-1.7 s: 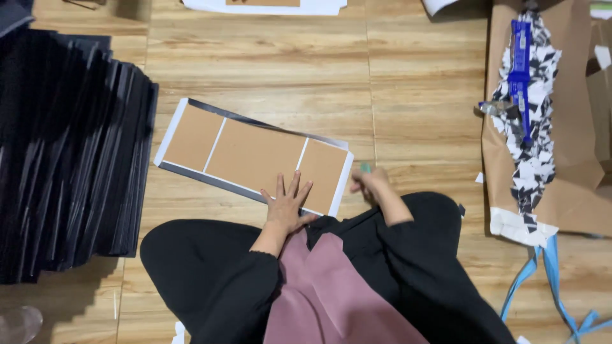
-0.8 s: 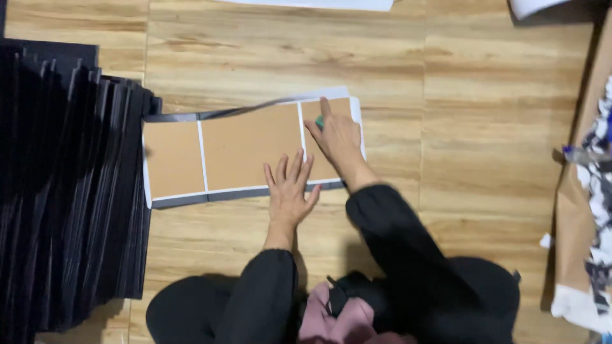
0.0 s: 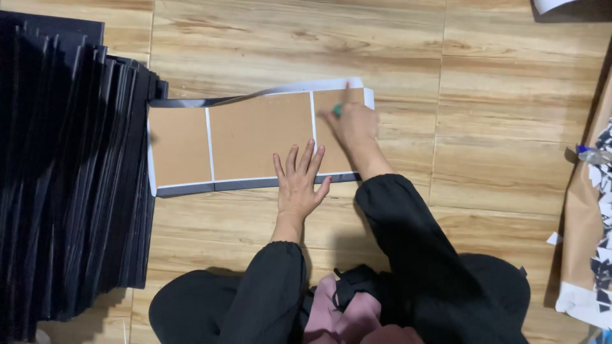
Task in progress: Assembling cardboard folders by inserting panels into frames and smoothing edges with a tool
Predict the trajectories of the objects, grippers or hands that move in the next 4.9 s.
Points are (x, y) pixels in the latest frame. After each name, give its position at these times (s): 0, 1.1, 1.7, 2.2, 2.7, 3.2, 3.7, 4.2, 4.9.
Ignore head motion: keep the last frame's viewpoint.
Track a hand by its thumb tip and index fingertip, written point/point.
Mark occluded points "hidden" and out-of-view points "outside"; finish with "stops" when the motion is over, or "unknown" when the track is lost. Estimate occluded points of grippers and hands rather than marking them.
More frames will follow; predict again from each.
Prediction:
three-panel cardboard folder with black and white edges: (262, 139) (256, 196) (256, 196) (256, 196) (264, 135) (341, 144) (334, 141) (305, 173) (292, 181)
small green smoothing tool: (338, 111) (407, 238) (393, 259) (386, 262) (408, 216) (460, 200) (460, 201) (484, 115) (421, 182)
left hand: (329, 179)/(324, 146) outside outside (280, 260)/(258, 235) (200, 172)/(180, 184) (276, 164)/(270, 170) (242, 148)/(225, 141) (238, 65)/(237, 44) (386, 200)/(390, 173)
right hand: (321, 114)/(348, 87) (404, 252)/(418, 230) (401, 270)/(407, 251) (382, 283)/(389, 264) (399, 223)/(400, 218) (443, 200)/(444, 197) (444, 200)/(451, 193) (435, 121)/(449, 107) (403, 191)/(420, 172)

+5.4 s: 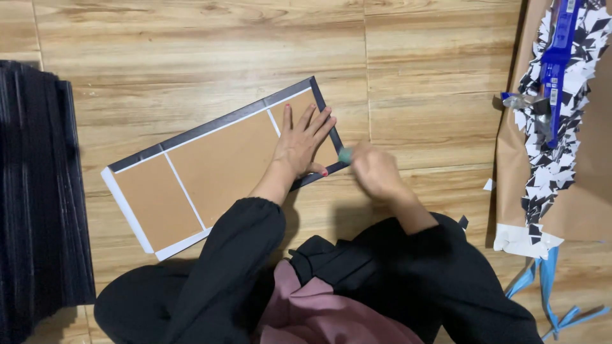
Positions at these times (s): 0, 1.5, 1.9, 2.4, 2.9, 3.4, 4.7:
three-panel cardboard folder with black and white edges: (228, 166) (225, 162) (227, 167) (224, 164) (224, 105) (106, 1) hidden
three-panel cardboard folder with white flaps: outside outside outside outside outside outside (290, 147)
small green smoothing tool: (346, 155) (340, 161) (305, 78) (406, 135) (406, 130) (410, 125) (287, 168)
left hand: (326, 176)/(335, 119) (324, 171)/(310, 110) (325, 174)/(303, 106) (328, 124)/(336, 115) (172, 17)/outside (68, 100)/(43, 92) (287, 141)/(287, 121)
right hand: (356, 157)/(356, 155) (345, 165)/(347, 162) (311, 85)/(312, 76) (401, 143)/(410, 132) (403, 137)/(412, 127) (407, 133)/(417, 122) (277, 177)/(292, 157)

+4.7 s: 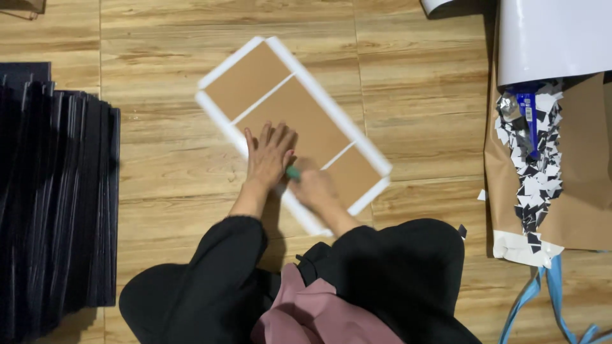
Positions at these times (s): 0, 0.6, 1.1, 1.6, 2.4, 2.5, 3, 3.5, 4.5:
three-panel cardboard folder with white flaps: (294, 134) (249, 152) (246, 159) (233, 165) (231, 166) (233, 165) (228, 162) (234, 170) (236, 172)
small green smoothing tool: (294, 174) (327, 174) (320, 192) (293, 157) (339, 172) (336, 175) (296, 178) (309, 216) (275, 180)
left hand: (294, 149)/(294, 133) (256, 161)/(267, 123) (261, 164)/(285, 133) (268, 160)/(274, 143) (289, 177)/(289, 177) (290, 179)/(287, 179) (276, 181)/(284, 175) (249, 147)/(256, 129) (242, 125)/(247, 104)
right hand: (285, 181)/(298, 165) (317, 190)/(333, 173) (317, 201)/(315, 177) (295, 164)/(293, 152) (338, 172)/(340, 166) (333, 177)/(336, 168) (297, 182)/(297, 175) (323, 227)/(310, 211) (279, 184)/(277, 177)

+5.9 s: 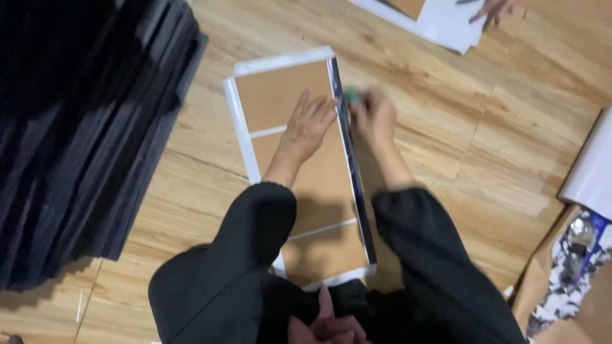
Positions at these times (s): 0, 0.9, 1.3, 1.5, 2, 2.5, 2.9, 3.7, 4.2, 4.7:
three-panel cardboard folder with white flaps: (300, 174) (305, 173) (303, 175) (307, 176) (312, 185) (313, 182) (314, 188) (455, 254) (332, 207) (313, 178)
small green smoothing tool: (351, 97) (333, 95) (361, 168) (361, 230) (383, 259) (357, 182) (389, 264) (448, 269) (420, 263) (388, 241)
left hand: (335, 120)/(334, 112) (327, 110)/(331, 106) (319, 118)/(321, 110) (337, 168)/(339, 103) (338, 164)/(352, 137) (346, 241)/(336, 170) (333, 247)/(377, 218) (449, 251)/(435, 244) (281, 170)/(218, 131) (324, 202)/(367, 171)
right hand: (354, 104)/(362, 103) (336, 104)/(336, 91) (361, 172)/(366, 165) (366, 232)/(364, 226) (386, 266)/(388, 255) (362, 184)/(360, 181) (384, 268)/(391, 257) (457, 268)/(457, 251) (405, 259)/(400, 249) (374, 253)/(391, 238)

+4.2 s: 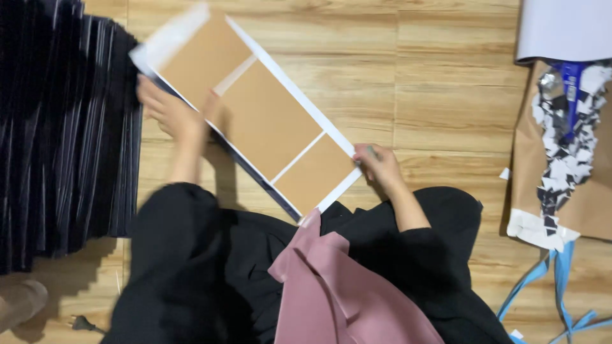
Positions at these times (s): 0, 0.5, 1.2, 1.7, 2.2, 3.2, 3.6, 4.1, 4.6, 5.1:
three-panel cardboard folder with white flaps: (265, 121) (262, 119) (249, 125) (250, 123) (245, 129) (246, 121) (246, 116) (248, 111) (246, 124) (242, 122)
small green smoothing tool: (372, 153) (348, 152) (317, 121) (330, 160) (328, 181) (267, 84) (486, 37) (461, 68) (287, 112) (268, 89)
left hand: (214, 106)/(141, 78) (281, 138)/(307, 97) (287, 136)/(293, 110) (282, 128)/(289, 111) (266, 102)/(272, 81) (246, 90)/(252, 70) (249, 88)/(255, 69) (250, 82)/(247, 59) (248, 87)/(252, 64) (245, 96)/(237, 70)
right hand: (355, 152)/(352, 149) (337, 166)/(352, 150) (319, 128)/(317, 120) (332, 160)/(333, 154) (333, 174)/(326, 172) (271, 90)/(272, 84) (469, 47)/(481, 43) (458, 54)/(465, 54) (282, 97)/(286, 92) (265, 84)/(269, 76)

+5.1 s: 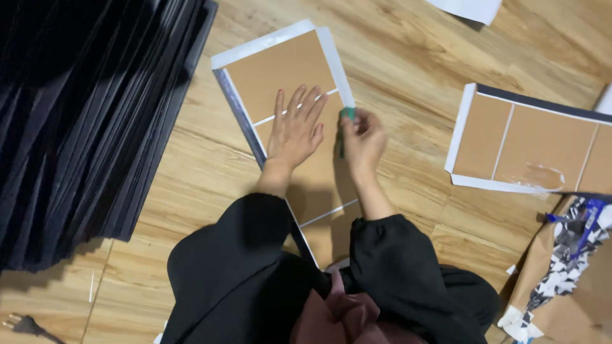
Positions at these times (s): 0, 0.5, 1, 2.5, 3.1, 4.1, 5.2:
small green smoothing tool: (345, 126) (349, 100) (348, 90) (466, 168) (401, 130) (357, 162) (317, 95)
left hand: (321, 127)/(326, 97) (319, 125)/(323, 93) (320, 126)/(324, 93) (352, 122)/(361, 120) (332, 146)/(352, 124) (319, 139)/(335, 123) (320, 131)/(322, 131)
right hand: (345, 119)/(352, 112) (346, 102)/(354, 92) (344, 92)/(351, 89) (467, 157)/(472, 151) (396, 133)/(405, 118) (358, 166)/(355, 162) (315, 98)/(315, 87)

